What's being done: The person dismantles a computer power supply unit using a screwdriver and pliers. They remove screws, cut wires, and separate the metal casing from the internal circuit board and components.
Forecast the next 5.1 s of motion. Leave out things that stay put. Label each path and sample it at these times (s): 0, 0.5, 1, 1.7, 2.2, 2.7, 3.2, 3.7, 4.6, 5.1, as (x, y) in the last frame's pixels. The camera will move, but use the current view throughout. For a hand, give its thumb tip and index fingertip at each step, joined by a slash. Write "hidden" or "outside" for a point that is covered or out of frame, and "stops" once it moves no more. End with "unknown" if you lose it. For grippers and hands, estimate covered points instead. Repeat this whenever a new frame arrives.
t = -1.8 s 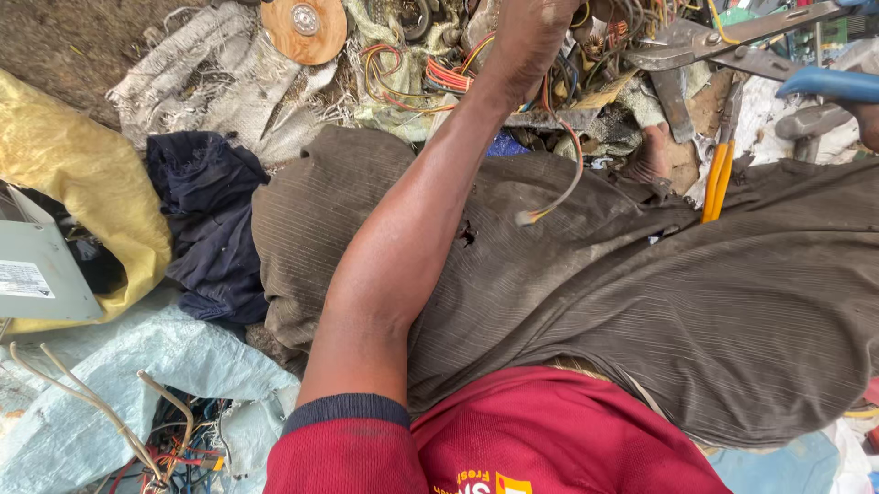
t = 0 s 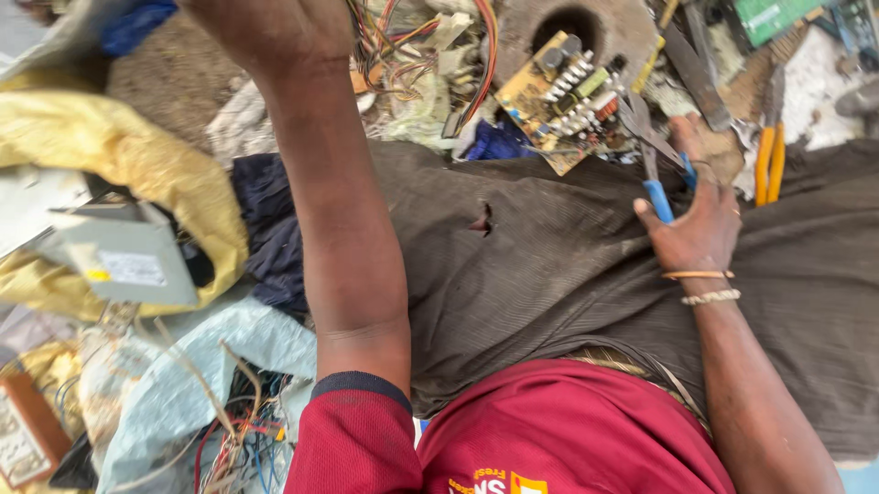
bundle of multicolored wires: hidden outside outside (167, 452) (201, 489) (245, 469) stops
blue-handled metal snips: (652, 151) (677, 154) (637, 175) (637, 175) (637, 175) (637, 175) (638, 164) (752, 179) (703, 125) (685, 169)
power supply circuit board: (560, 100) (560, 100) (560, 100) (560, 100) (560, 100) (560, 103) (588, 66) (604, 72) (634, 104) (642, 121)
light blue woven sack: (199, 391) (199, 391) (199, 391) (213, 410) (197, 400) stops
right hand: (639, 208)/(699, 163) (650, 193)/(698, 145) unknown

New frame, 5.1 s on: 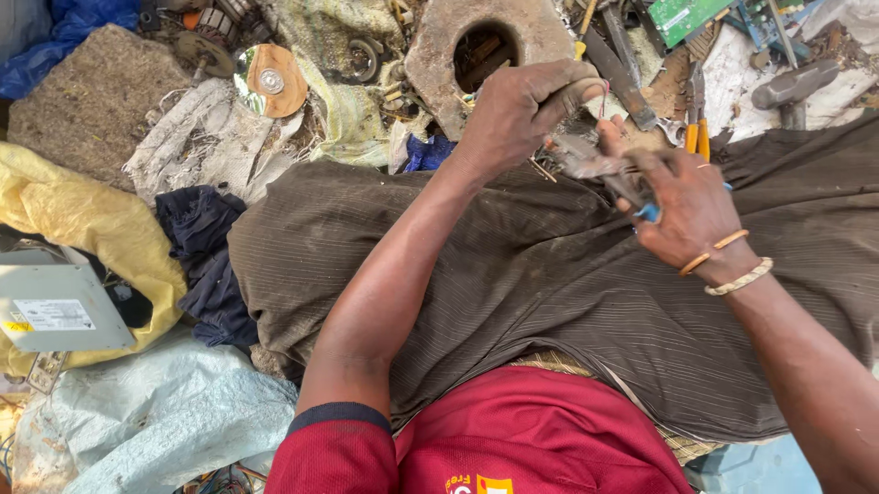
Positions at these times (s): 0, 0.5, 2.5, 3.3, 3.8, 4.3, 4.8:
blue-handled metal snips: (611, 172) (603, 158) (658, 106) (665, 127) stops
power supply circuit board: (563, 130) (557, 129) (495, 217) (512, 182) (528, 120) (513, 71) (505, 69)
left hand: (593, 94)/(599, 77) (595, 84)/(601, 63) (281, 374)/(249, 373) (521, 188)/(504, 181) (493, 99)/(472, 59) (498, 108)/(478, 49) (495, 107)/(464, 72)
right hand: (623, 202)/(632, 147) (631, 200)/(606, 121) (660, 136)/(677, 97) (576, 164)/(585, 137) (568, 109)/(557, 85) (589, 66)/(604, 37) (729, 97)/(762, 82)

